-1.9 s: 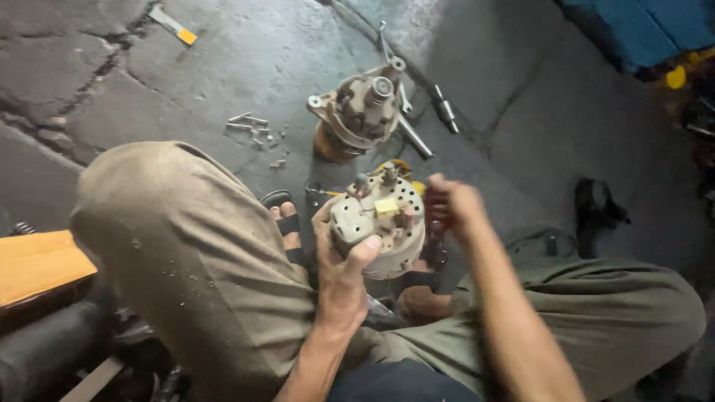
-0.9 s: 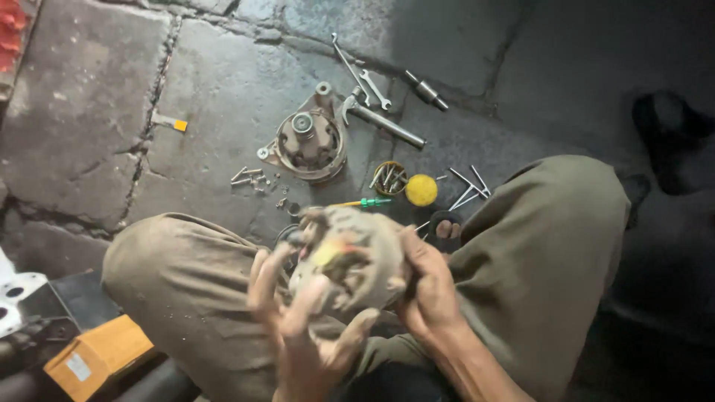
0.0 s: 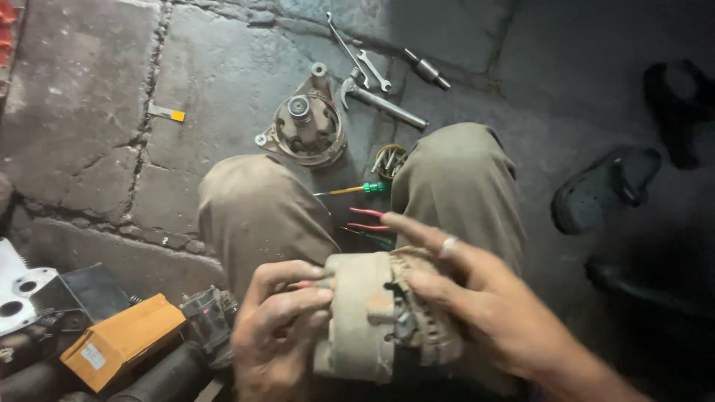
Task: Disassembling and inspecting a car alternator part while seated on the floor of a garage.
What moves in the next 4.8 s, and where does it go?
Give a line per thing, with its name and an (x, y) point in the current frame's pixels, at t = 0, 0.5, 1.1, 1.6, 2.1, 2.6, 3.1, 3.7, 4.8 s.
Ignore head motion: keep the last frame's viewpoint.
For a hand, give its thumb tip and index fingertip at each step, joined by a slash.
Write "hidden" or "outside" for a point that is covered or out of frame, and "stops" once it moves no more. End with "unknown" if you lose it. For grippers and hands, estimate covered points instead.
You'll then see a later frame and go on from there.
alternator rear housing with stator coil: (374, 315) (403, 265) (372, 248) (374, 242) (369, 247) (367, 243) (374, 243) (407, 259) (352, 301)
left hand: (326, 313)/(328, 296) (341, 221)/(354, 219) (336, 219)/(333, 198) (350, 224)/(342, 197) (345, 216)/(347, 202) (342, 220)/(338, 201) (334, 218)/(334, 198) (353, 235)/(363, 229) (332, 301)/(323, 291)
right hand: (413, 278)/(384, 231) (447, 231)/(424, 167) (437, 212)/(424, 175) (434, 271)/(405, 229) (431, 281)/(384, 239) (406, 244)/(396, 202) (397, 316)/(401, 256) (374, 316)/(400, 269) (389, 278)/(364, 277)

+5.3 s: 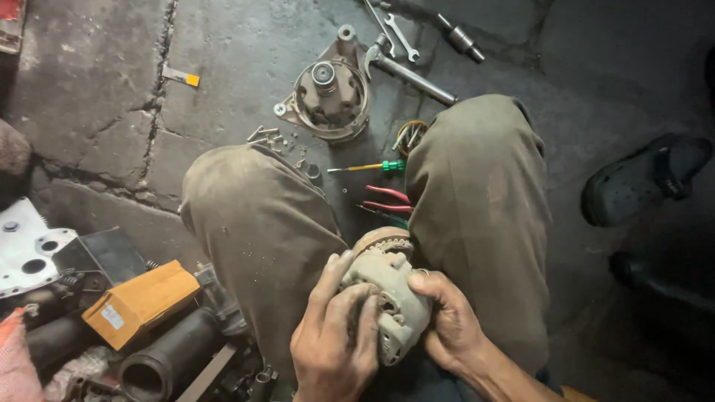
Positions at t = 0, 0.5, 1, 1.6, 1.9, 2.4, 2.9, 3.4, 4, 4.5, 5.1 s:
left hand: (375, 297)/(364, 290) (374, 304)/(364, 292) (373, 301)/(362, 287) (378, 303)/(365, 294) (377, 312)/(367, 295) (379, 310)/(369, 299) (387, 306)/(374, 298) (381, 298)/(365, 287) (385, 297)/(368, 293) (378, 302)/(368, 290) (372, 310)/(365, 295)

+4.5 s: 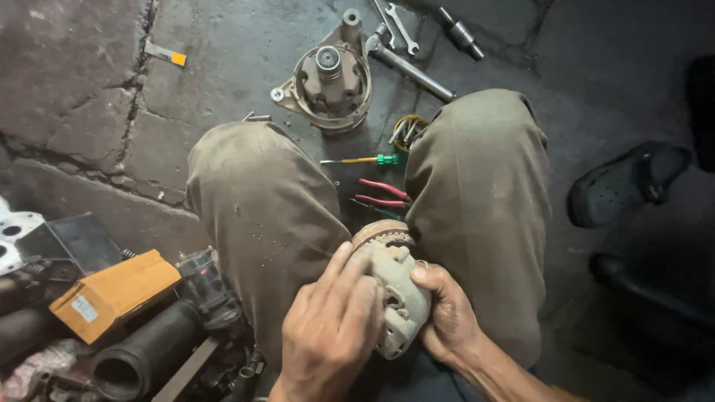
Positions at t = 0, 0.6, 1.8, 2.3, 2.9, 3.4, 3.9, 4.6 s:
alternator rear housing with stator coil: (395, 290) (392, 294) (364, 215) (361, 218) (362, 219) (364, 218) (360, 217) (351, 218)
left hand: (377, 290)/(369, 278) (371, 299)/(365, 283) (349, 199)/(341, 184) (344, 203)/(339, 186) (353, 198)/(340, 187) (351, 202)/(349, 184) (346, 205)/(343, 184) (345, 201)/(348, 173)
right hand: (417, 271)/(392, 265) (419, 265)/(391, 260) (386, 191)/(364, 184) (384, 192)/(362, 187) (386, 190)/(364, 186) (388, 188)/(367, 183) (384, 188)/(362, 183) (383, 190)/(355, 184)

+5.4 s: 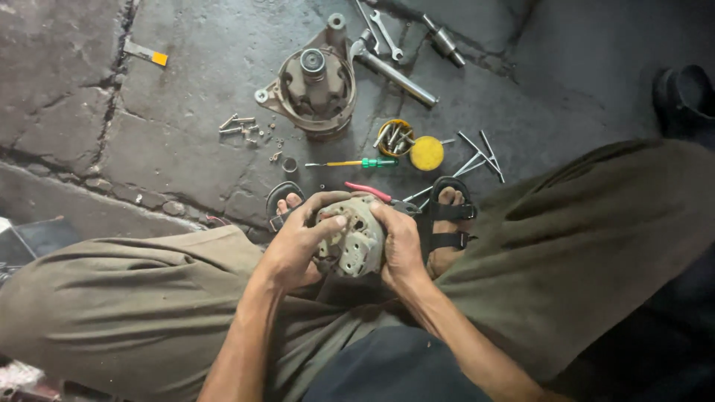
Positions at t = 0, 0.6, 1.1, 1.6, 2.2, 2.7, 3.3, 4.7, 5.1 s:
left hand: (342, 220)/(351, 199) (340, 219)/(343, 207) (341, 228)/(340, 216) (342, 223)/(339, 213) (353, 223)/(337, 211) (345, 221)/(335, 206) (346, 212)/(340, 203) (349, 222)/(340, 207) (338, 233)/(339, 218)

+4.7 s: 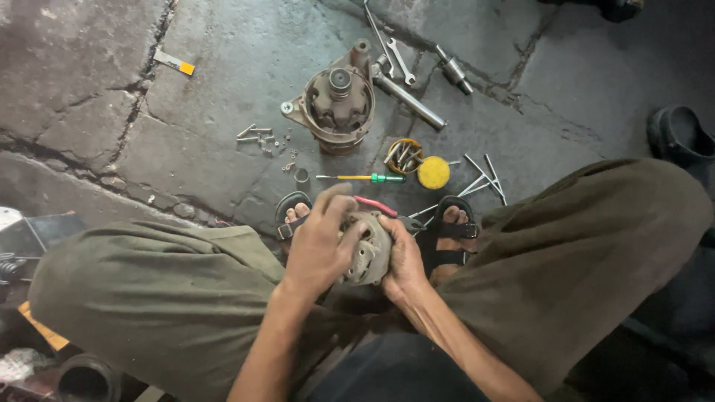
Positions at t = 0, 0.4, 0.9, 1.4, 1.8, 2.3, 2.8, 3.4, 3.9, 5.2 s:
left hand: (361, 224)/(353, 210) (349, 234)/(352, 220) (358, 222)/(347, 211) (361, 223)/(346, 211) (358, 220)/(348, 202) (357, 224)/(347, 204) (360, 224)/(352, 202) (350, 221)/(344, 212) (350, 220)/(338, 216) (347, 226)/(339, 203)

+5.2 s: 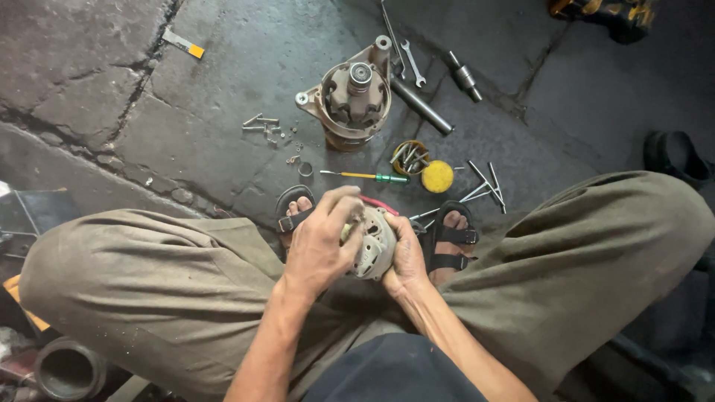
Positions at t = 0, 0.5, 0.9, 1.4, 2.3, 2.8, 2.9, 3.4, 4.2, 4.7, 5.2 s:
alternator rear housing with stator coil: (371, 242) (370, 242) (372, 243) (372, 242) (371, 242) (370, 244) (369, 243) (368, 246) (369, 258) (367, 265) (364, 268)
left hand: (363, 224)/(357, 201) (366, 221)/(361, 205) (369, 226)/(364, 203) (370, 223)/(360, 197) (365, 224)/(360, 201) (350, 226)/(358, 214) (352, 232)/(361, 220) (352, 232)/(356, 223) (355, 242)/(356, 232) (351, 253)/(350, 241) (351, 252)/(349, 242)
right hand: (389, 214)/(372, 210) (389, 213)/(371, 211) (390, 214)/(369, 209) (391, 213)/(371, 208) (390, 213)/(371, 207) (389, 214)/(373, 210) (387, 215)/(372, 212) (385, 218)/(370, 215) (383, 228)/(368, 221) (376, 229)/(360, 237) (374, 230)/(358, 239)

